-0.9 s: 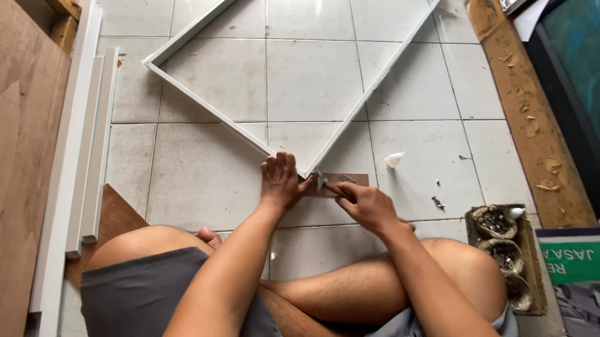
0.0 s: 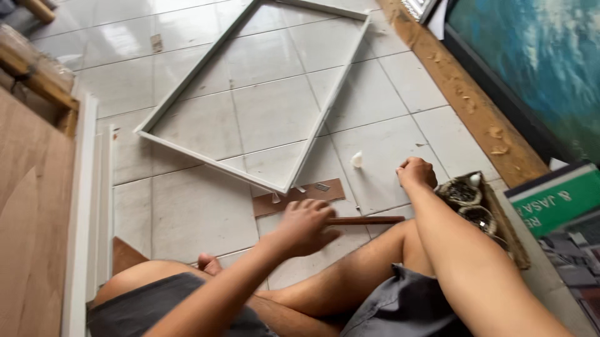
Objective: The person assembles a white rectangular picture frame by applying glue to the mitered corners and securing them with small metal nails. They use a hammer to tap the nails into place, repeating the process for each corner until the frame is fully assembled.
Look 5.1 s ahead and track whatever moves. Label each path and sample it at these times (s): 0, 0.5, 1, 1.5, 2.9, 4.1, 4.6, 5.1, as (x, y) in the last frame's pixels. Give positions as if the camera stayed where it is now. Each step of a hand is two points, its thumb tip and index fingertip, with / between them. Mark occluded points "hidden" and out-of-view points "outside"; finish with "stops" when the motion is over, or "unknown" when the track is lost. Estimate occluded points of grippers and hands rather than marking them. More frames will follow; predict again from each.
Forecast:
small hammer with wooden handle: (356, 221) (356, 221) (356, 221) (356, 221) (299, 196) stops
left hand: (338, 235)/(334, 219) (280, 221)/(271, 189) (283, 221)/(273, 184) (284, 218)/(273, 183) (274, 220)/(273, 186) stops
right hand: (400, 170)/(400, 169) (287, 182)/(284, 179) (285, 189)/(282, 184) (285, 190)/(281, 180) (293, 198)/(281, 175) (291, 204)/(279, 183) (289, 200)/(282, 179) (290, 199)/(283, 178)

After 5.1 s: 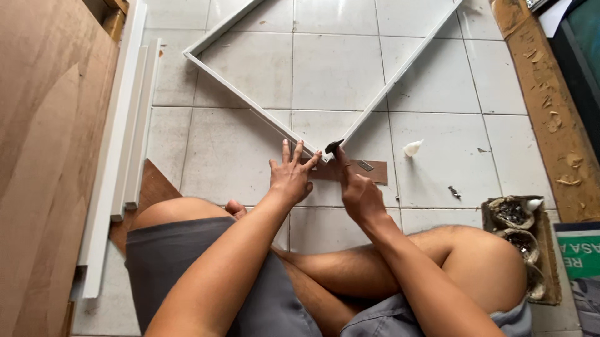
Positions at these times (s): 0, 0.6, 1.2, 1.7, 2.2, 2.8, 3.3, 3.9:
small hammer with wooden handle: (349, 174) (347, 176) (348, 176) (364, 185) (349, 170) (345, 174) (360, 207) (360, 211)
left hand: (309, 186)/(320, 154) (309, 186)/(319, 156) (308, 184)/(318, 155) (319, 165)/(309, 131) (326, 171)/(317, 131) (323, 168)/(318, 132) (331, 169)/(321, 161) (297, 85)/(307, 92)
right hand: (342, 173)/(338, 148) (342, 177)/(334, 151) (344, 178)/(335, 154) (357, 190)/(353, 181) (345, 172)/(339, 148) (339, 173)/(333, 152) (351, 199)/(353, 205) (347, 162)/(351, 177)

